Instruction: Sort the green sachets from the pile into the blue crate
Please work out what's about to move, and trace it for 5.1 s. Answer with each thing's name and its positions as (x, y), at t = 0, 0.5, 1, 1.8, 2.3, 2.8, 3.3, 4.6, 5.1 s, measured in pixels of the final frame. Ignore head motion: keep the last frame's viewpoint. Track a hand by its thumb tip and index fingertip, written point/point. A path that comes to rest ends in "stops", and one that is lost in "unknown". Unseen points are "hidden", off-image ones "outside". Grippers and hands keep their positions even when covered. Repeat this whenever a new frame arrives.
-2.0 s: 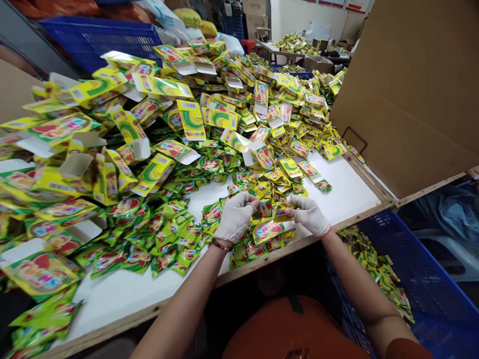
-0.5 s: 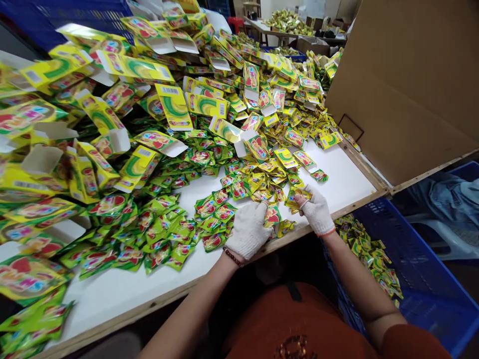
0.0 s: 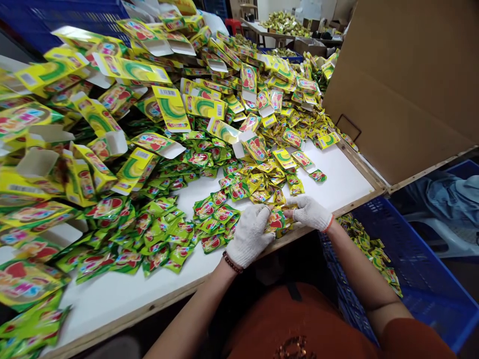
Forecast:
yellow-green printed carton: (275, 220) (273, 216) (274, 217) (270, 223) (268, 228) (268, 230) (406, 254) hidden hidden
bunch of yellow-green sachets: hidden hidden hidden hidden hidden hidden (301, 188) (293, 187) (320, 179)
left hand: (269, 227)/(272, 209) (269, 222)/(270, 201) (274, 213)/(273, 201) unknown
right hand: (282, 214)/(279, 211) (283, 206)/(286, 208) (277, 211)/(275, 214) (261, 209)/(260, 201) (258, 214)/(259, 214) (268, 227)/(261, 223) (304, 179)/(299, 186) (299, 186)/(300, 179) (318, 175)/(319, 174)

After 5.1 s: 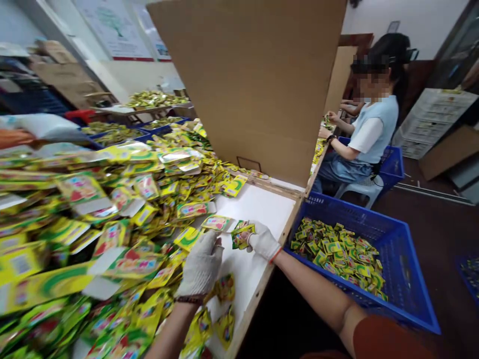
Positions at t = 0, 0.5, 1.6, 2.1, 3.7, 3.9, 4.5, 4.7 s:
yellow-green printed carton: (216, 222) hidden (213, 323) (202, 335) (205, 351) (206, 351) (205, 352) (208, 348)
bunch of yellow-green sachets: (242, 234) (250, 229) (220, 301) (219, 302) (188, 326) hidden hidden hidden
left hand: (218, 242)/(223, 237) (221, 224)/(223, 219) (210, 321)/(208, 315) (202, 342)/(193, 320) (196, 346)/(176, 332) unknown
right hand: (236, 235)/(240, 229) (245, 225)/(251, 228) (217, 302)/(220, 300) (216, 300)/(214, 305) (191, 328)/(192, 325) (199, 326)/(194, 328) (210, 336)/(196, 346) (211, 328)/(201, 332)

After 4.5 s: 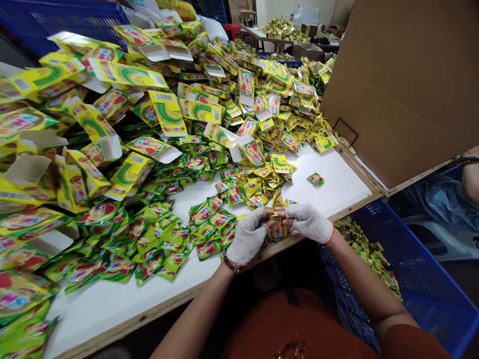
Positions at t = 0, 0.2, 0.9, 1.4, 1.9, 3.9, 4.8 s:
yellow-green printed carton: (279, 164) (279, 164) (279, 164) (279, 164) (279, 164) (274, 198) (273, 212)
bunch of yellow sachets: hidden hidden hidden (295, 184) (282, 198) hidden (287, 207)
left hand: (272, 221)/(275, 214) (273, 219)/(278, 216) (289, 176)/(292, 178) (272, 190)/(268, 185) (275, 200)/(270, 200) (278, 208)/(275, 185) (268, 217)/(275, 199)
right hand: (283, 222)/(274, 221) (282, 219)/(275, 217) (288, 163)/(291, 159) (293, 184)/(293, 179) (282, 199)/(283, 198) unknown

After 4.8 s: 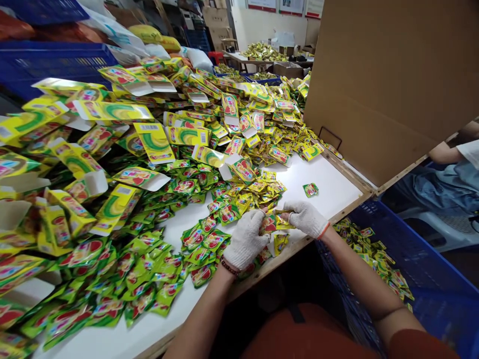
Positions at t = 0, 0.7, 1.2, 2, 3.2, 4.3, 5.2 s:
yellow-green printed carton: (268, 225) (268, 223) (269, 234) (266, 244) (264, 241) (261, 248) (269, 247)
left hand: (264, 232)/(269, 212) (264, 229)/(268, 207) (267, 228)/(268, 225) (260, 237)/(264, 234) (257, 232)/(254, 217) (253, 235)/(255, 233) (263, 247)/(265, 239)
right hand: (282, 215)/(281, 219) (280, 212)/(277, 211) (270, 224)/(264, 227) (266, 231)/(272, 230) (268, 230)/(266, 220) (261, 230)/(258, 230) (268, 243)/(265, 237)

